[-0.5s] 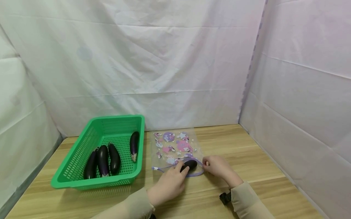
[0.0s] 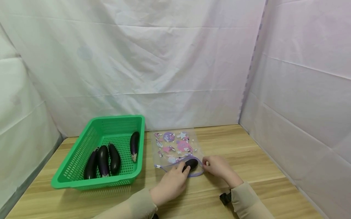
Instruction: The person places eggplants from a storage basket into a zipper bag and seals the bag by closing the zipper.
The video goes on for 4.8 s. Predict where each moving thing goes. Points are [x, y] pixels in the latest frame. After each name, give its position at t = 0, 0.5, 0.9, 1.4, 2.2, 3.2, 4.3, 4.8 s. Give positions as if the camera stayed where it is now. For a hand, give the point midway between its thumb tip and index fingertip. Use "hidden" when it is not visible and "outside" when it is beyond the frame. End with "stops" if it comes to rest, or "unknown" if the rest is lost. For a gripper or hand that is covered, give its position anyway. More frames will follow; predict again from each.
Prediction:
dark purple eggplant: [187, 167] [185, 168] [187, 166] [187, 165] [186, 165] [189, 163] [192, 162] [191, 164]
left hand: [188, 175] [185, 177] [186, 172] [187, 172] [186, 173] [191, 171] [194, 173] [194, 181]

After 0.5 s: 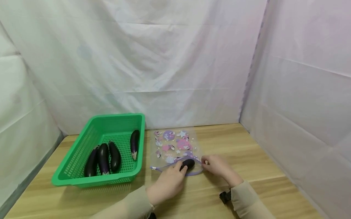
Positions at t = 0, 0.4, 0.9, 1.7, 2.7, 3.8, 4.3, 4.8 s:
dark purple eggplant: [185, 167] [186, 165] [187, 164] [186, 164] [188, 162] stops
left hand: [185, 176] [186, 171] [186, 171] [186, 171] [191, 169] [193, 172] [194, 179] [191, 180]

